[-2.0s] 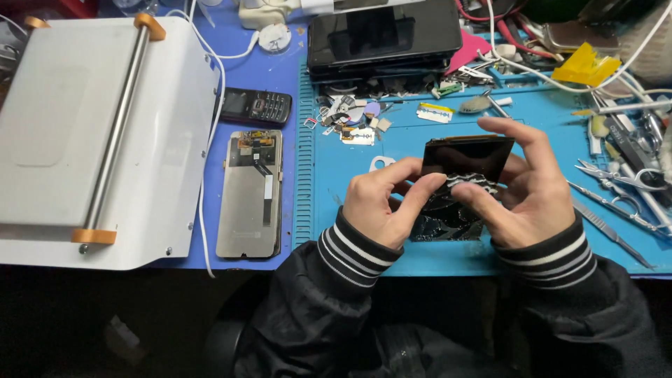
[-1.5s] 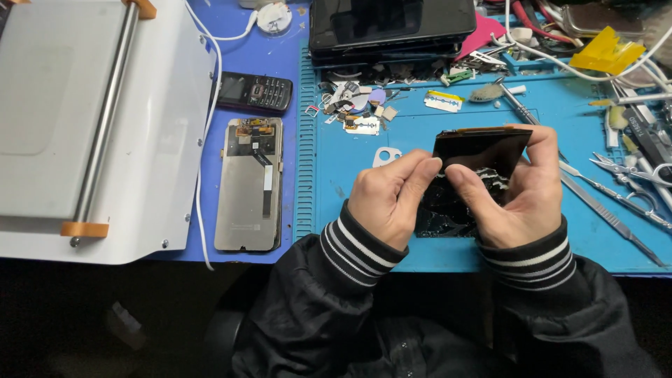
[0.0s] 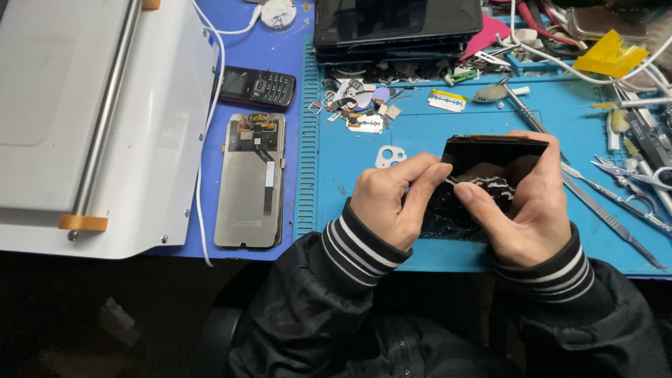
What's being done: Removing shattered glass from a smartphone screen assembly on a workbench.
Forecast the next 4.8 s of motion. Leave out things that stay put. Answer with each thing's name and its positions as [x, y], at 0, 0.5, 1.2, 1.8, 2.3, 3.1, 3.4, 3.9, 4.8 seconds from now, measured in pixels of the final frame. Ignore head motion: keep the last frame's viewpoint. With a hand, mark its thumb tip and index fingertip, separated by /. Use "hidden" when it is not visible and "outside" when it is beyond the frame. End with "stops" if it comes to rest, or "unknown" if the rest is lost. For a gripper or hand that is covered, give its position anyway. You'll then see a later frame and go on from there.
black smartphone display panel with adhesive residue: [480, 188] [480, 188] [477, 188] [472, 180] [471, 178] [466, 181] [467, 183] [467, 183] [453, 183]
left hand: [441, 173]/[446, 179] [440, 175]/[447, 174] [440, 175]/[450, 175] [438, 166]/[444, 172] [441, 166]/[442, 169] [434, 163]/[433, 174] [439, 169]/[439, 177] [441, 171]/[441, 177] [425, 151]/[426, 162]
right hand: [464, 195]/[498, 140] [469, 194]/[495, 144] [475, 190]/[498, 135] [484, 184]/[508, 119] [475, 162]/[473, 145] [470, 185]/[472, 142] [474, 174]/[473, 145] [479, 169]/[470, 145] [473, 180]/[449, 139]

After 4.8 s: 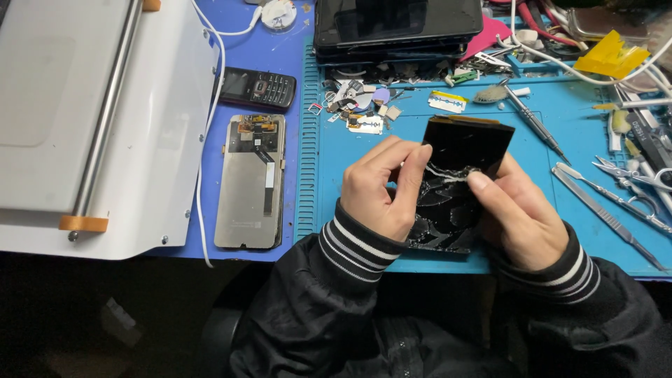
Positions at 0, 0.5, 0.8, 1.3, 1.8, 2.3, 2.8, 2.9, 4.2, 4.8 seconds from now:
black smartphone display panel with adhesive residue: [454, 185] [462, 179] [450, 181] [449, 192] [439, 185] [458, 177] [454, 180] [449, 176] [444, 178] [436, 177]
left hand: [425, 153]/[427, 164] [420, 158]/[431, 186] [439, 154]/[449, 151] [444, 156]/[446, 147] [435, 143]/[446, 124] [452, 149]/[450, 141] [438, 150]/[450, 127] [435, 148]/[450, 126] [437, 150]/[430, 137] [430, 145]/[426, 132]
right hand: [474, 182]/[450, 141] [489, 165]/[466, 140] [489, 160]/[453, 140] [466, 184]/[442, 160] [453, 180]/[436, 156] [467, 165]/[442, 146] [486, 154]/[455, 118] [484, 156]/[454, 141] [480, 171]/[443, 159] [470, 187]/[448, 163]

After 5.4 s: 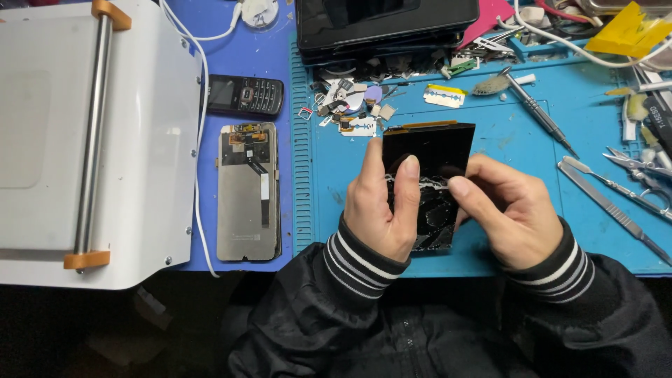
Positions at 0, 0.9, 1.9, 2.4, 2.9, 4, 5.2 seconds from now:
left hand: [415, 165]/[408, 148] [414, 163]/[397, 144] [406, 161]/[393, 143] [408, 161]/[398, 145] [403, 160]/[389, 132] [398, 160]/[387, 137] [396, 157]/[389, 141]

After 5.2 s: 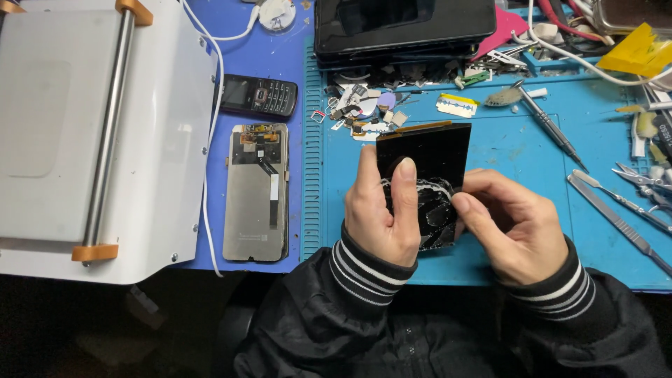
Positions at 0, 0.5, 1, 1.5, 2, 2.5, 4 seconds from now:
black smartphone display panel with adhesive residue: [423, 188] [427, 190] [435, 194] [439, 195] [433, 192] [429, 194] [433, 198]
left hand: [408, 167]/[400, 151] [414, 172]/[403, 161] [422, 176]/[415, 161] [423, 176]/[416, 162] [420, 173]/[412, 161] [421, 171]/[417, 166] [424, 174]/[421, 159]
right hand: [458, 206]/[449, 194] [457, 204]/[452, 201] [459, 190]/[449, 194] [465, 189]/[455, 192] [461, 195]/[448, 182] [461, 195]/[441, 179] [449, 202]/[438, 166]

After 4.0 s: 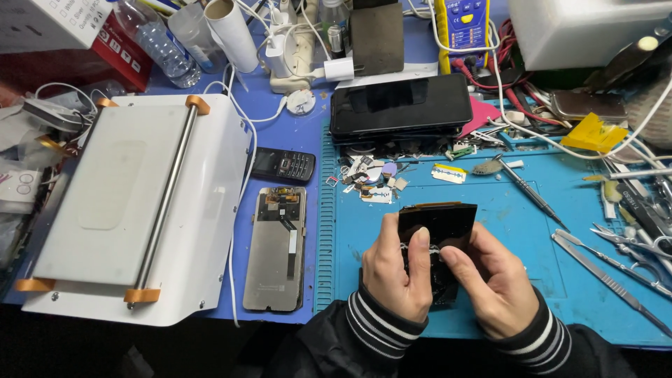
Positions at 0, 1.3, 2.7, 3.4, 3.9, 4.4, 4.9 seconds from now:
black smartphone display panel with adhesive residue: [433, 254] [428, 253] [426, 250] [426, 246] stops
left hand: [422, 234]/[419, 221] [415, 229]/[412, 231] [414, 226]/[404, 215] [411, 228]/[410, 224] [403, 226]/[394, 198] [407, 227]/[402, 213] [410, 227]/[399, 210]
right hand: [448, 259]/[436, 228] [446, 265]/[435, 240] [447, 261]/[434, 244] [466, 252]/[441, 257] [451, 267]/[439, 249] [451, 261]/[446, 257] [453, 250]/[451, 255]

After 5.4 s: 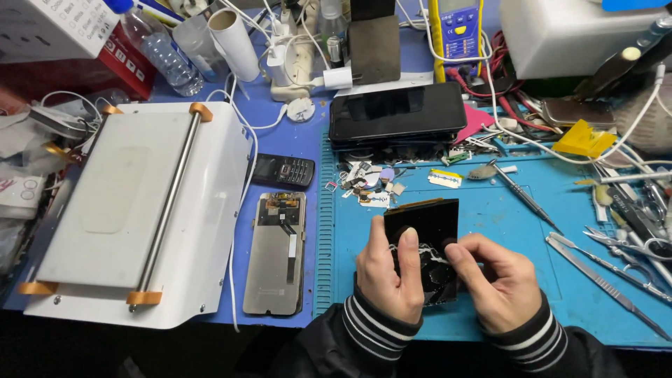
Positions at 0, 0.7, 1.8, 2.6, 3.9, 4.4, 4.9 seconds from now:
black smartphone display panel with adhesive residue: [424, 253] [421, 252] [436, 259] [431, 259] [423, 253] [434, 257] [428, 253]
left hand: [407, 234]/[394, 218] [406, 231]/[403, 226] [421, 238]/[419, 227] [416, 235]/[416, 235] [408, 232]/[403, 229] [420, 236]/[420, 234] [413, 234]/[410, 230]
right hand: [453, 257]/[445, 262] [447, 261]/[440, 262] [457, 260]/[439, 243] [446, 270]/[434, 248] [444, 267]/[433, 262] [449, 267]/[436, 249] [450, 259]/[436, 256]

